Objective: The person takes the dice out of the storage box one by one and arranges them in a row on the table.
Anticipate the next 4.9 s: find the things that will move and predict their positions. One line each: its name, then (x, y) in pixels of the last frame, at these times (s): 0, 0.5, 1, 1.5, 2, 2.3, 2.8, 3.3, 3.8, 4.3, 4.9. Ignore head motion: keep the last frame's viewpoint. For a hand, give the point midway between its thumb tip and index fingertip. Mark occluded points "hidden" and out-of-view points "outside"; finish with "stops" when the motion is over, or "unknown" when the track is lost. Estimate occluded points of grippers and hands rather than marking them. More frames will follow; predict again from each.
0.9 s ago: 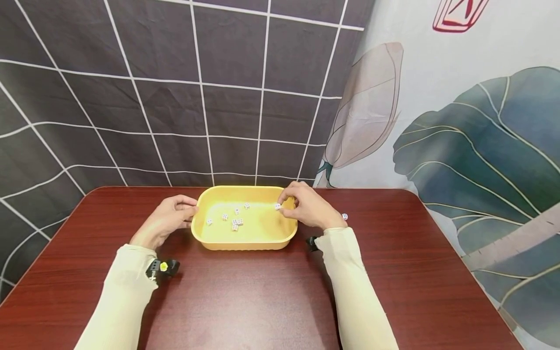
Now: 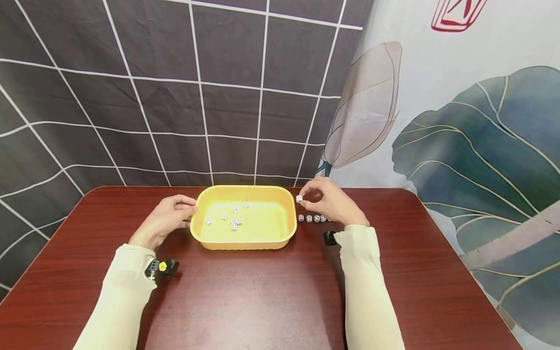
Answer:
small white die: (299, 198) (313, 199) (325, 199) (342, 201) (351, 208) (351, 213) stops
right hand: (304, 203) (318, 204) (331, 204) (348, 205) (356, 213) (357, 217) (357, 218) (357, 214) (351, 205) (338, 200) (321, 197)

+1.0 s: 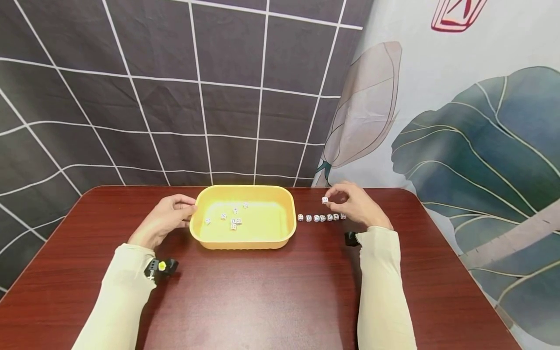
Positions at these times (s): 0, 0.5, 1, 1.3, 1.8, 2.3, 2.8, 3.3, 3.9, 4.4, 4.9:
small white die: (325, 199) (342, 201) (351, 208) (350, 213) stops
right hand: (331, 204) (348, 205) (356, 212) (357, 217) (357, 217) (357, 214) (351, 205) (338, 200) (321, 197) (304, 197) (292, 200)

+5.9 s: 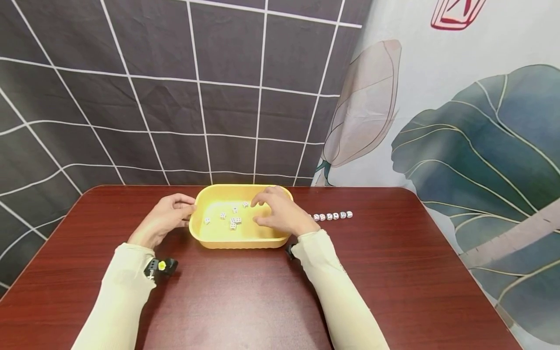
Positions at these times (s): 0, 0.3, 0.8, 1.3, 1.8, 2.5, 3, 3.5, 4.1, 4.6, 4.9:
small white die: (239, 221) (239, 221) (239, 221) (239, 222) (239, 222) (242, 220) (248, 216) (255, 213) (267, 206) (274, 205) (286, 201)
right hand: (256, 214) (248, 218) (242, 221) (243, 226) (244, 227) (246, 225) (254, 219) (261, 217) (272, 211) (279, 208) (290, 205)

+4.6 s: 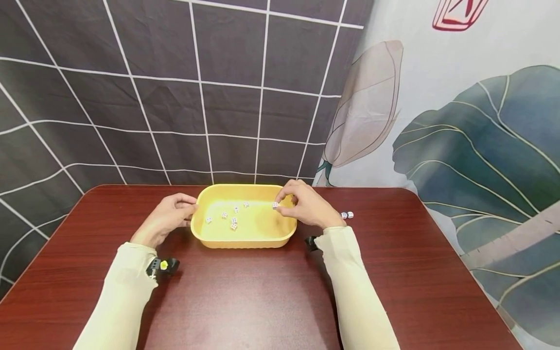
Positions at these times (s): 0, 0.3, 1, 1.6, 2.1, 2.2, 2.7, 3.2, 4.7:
small white die: (276, 205) (287, 201) (304, 198) (322, 196) (336, 196) (339, 196) (350, 200) (358, 204) (357, 214)
right hand: (280, 208) (291, 205) (308, 202) (327, 200) (341, 200) (344, 200) (356, 203) (362, 208) (363, 213)

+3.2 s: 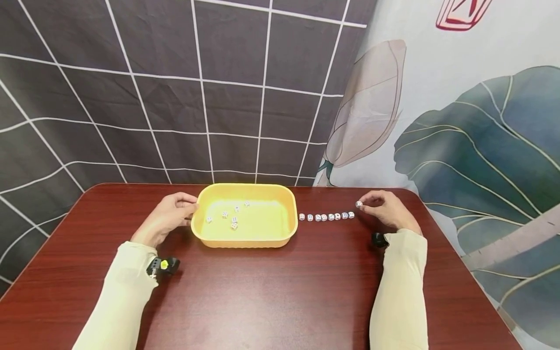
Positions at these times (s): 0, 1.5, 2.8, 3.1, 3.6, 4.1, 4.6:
right hand: (363, 208) (364, 213) (341, 197) (335, 196) (322, 196) (304, 198) (285, 203)

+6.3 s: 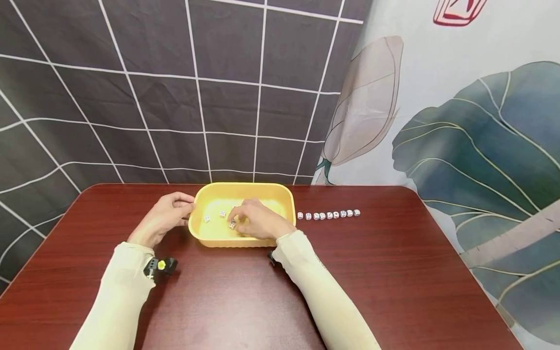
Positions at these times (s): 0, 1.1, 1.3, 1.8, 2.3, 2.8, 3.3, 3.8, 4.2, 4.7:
small white die: (232, 226) (238, 226) (239, 225) (243, 222) (250, 218) (257, 214) (265, 209) (276, 204) (285, 201) (301, 199)
right hand: (235, 227) (243, 231) (245, 230) (248, 228) (255, 223) (263, 218) (271, 213) (281, 208) (290, 205) (305, 202)

